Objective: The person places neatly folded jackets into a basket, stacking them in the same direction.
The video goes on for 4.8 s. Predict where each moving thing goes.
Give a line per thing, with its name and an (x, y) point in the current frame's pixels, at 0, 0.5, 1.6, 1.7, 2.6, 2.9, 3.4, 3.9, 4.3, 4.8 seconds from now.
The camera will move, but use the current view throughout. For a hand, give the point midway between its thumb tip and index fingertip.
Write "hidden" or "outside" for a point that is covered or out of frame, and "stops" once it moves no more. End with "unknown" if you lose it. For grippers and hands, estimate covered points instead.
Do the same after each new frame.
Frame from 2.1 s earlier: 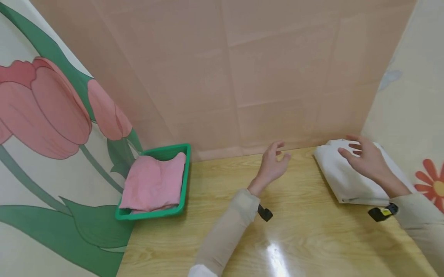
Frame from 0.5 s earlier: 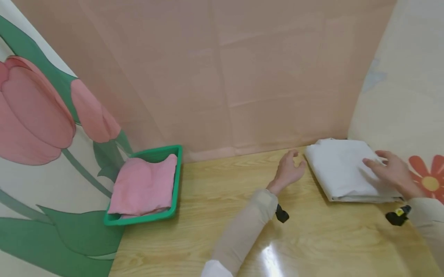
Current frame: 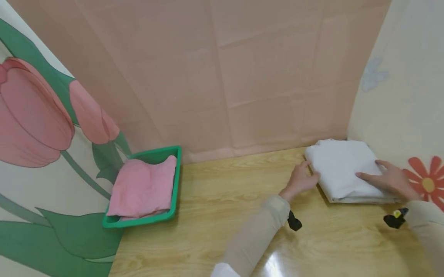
folded white jacket: (349, 171) (345, 172) (342, 180) (341, 180) (338, 180) (337, 182) (335, 181) (333, 179) (331, 179) (324, 177)
left hand: (324, 167) (331, 172) (327, 182) (327, 183) (325, 182) (325, 182) (324, 182) (321, 179) (319, 179) (311, 174)
right hand: (380, 167) (375, 169) (370, 171) (369, 171) (367, 172) (363, 173) (361, 173) (359, 172) (358, 172) (350, 169)

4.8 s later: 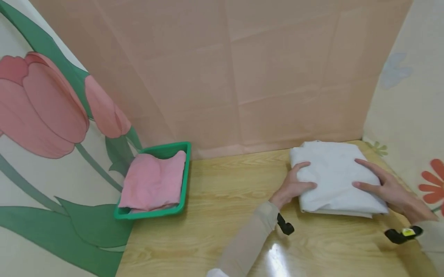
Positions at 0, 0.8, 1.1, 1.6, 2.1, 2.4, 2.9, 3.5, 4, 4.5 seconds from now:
folded white jacket: (336, 178) (313, 175) (305, 174) (287, 174) (272, 175) (260, 174) (241, 173) (221, 168) (203, 165) (182, 163)
left hand: (322, 174) (299, 171) (289, 169) (273, 169) (258, 169) (248, 167) (228, 167) (207, 162) (188, 159) (167, 159)
right hand: (364, 170) (344, 167) (337, 166) (319, 167) (302, 168) (291, 166) (271, 165) (251, 160) (232, 156) (212, 155)

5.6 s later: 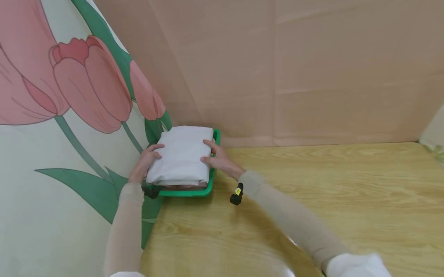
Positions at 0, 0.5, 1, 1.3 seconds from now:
left hand: (170, 151) (174, 155) (177, 158) (176, 158)

